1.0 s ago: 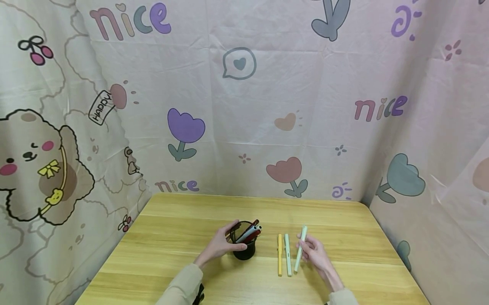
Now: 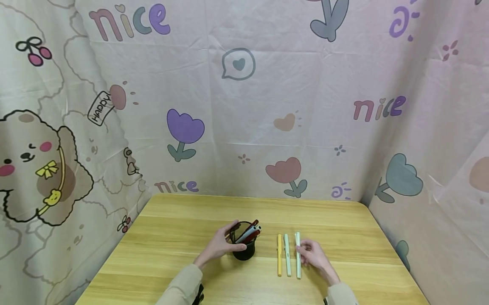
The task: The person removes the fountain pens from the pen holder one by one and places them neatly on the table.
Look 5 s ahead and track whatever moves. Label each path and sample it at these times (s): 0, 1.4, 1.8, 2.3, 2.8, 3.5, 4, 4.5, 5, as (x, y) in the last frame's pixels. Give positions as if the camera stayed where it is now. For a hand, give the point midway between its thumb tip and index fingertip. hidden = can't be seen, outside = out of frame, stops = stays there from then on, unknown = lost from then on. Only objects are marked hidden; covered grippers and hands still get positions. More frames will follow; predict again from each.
right hand: (292, 251) (291, 249) (291, 248) (291, 249) (291, 249) (289, 242) (274, 237) (255, 233) (245, 232)

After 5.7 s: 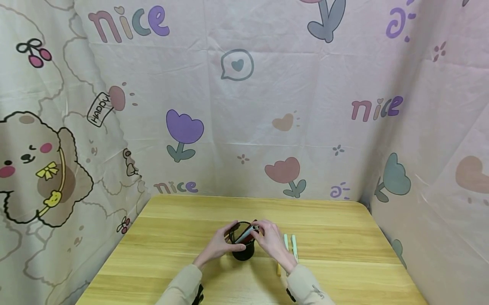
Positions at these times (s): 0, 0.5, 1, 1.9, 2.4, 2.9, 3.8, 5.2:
light blue fountain pen: (244, 236) (245, 235) (248, 232) (265, 227) (282, 225) (286, 228) (299, 232) (305, 250)
right hand: (246, 231) (246, 232) (251, 229) (279, 219) (294, 215) (286, 220) (295, 230) (299, 247)

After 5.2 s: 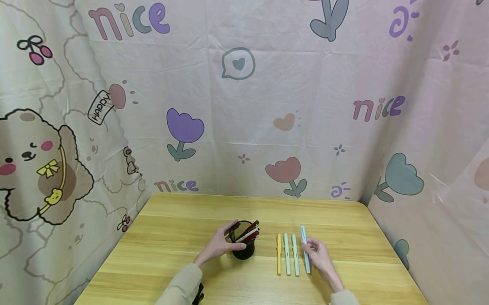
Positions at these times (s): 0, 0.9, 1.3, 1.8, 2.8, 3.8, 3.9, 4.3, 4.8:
right hand: (300, 247) (301, 252) (301, 253) (300, 254) (300, 253) (300, 253) (300, 253) (300, 251) (283, 241)

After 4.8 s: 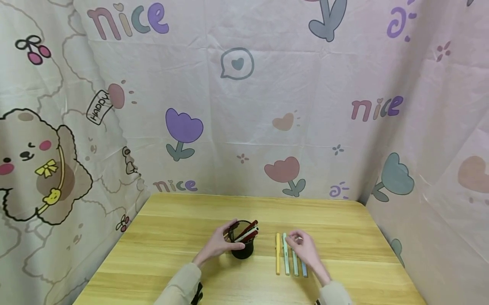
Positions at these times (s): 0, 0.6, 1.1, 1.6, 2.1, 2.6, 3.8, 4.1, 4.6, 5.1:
dark red fountain pen: (248, 238) (248, 238) (248, 238) (249, 237) (250, 236) (253, 232) (276, 233) (282, 235) (287, 237) (301, 242)
right hand: (282, 241) (251, 234) (248, 237) (248, 237) (252, 234) (260, 230) (288, 221) (292, 222) (292, 224) (300, 226)

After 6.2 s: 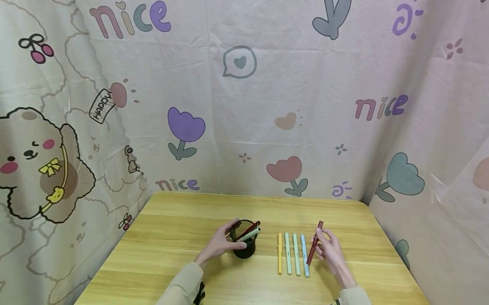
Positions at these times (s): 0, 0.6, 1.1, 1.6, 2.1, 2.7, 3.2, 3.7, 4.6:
dark red fountain pen: (315, 243) (316, 245) (315, 249) (315, 253) (314, 255) stops
right hand: (313, 233) (310, 236) (312, 243) (311, 249) stops

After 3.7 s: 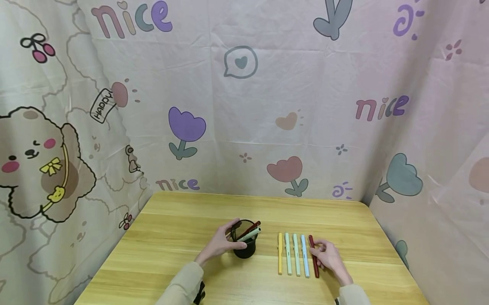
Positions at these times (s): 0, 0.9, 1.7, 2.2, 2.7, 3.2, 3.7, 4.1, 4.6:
right hand: (308, 250) (309, 250) (300, 241) (271, 237) (252, 233) (249, 236) (248, 237) (248, 239) (250, 242)

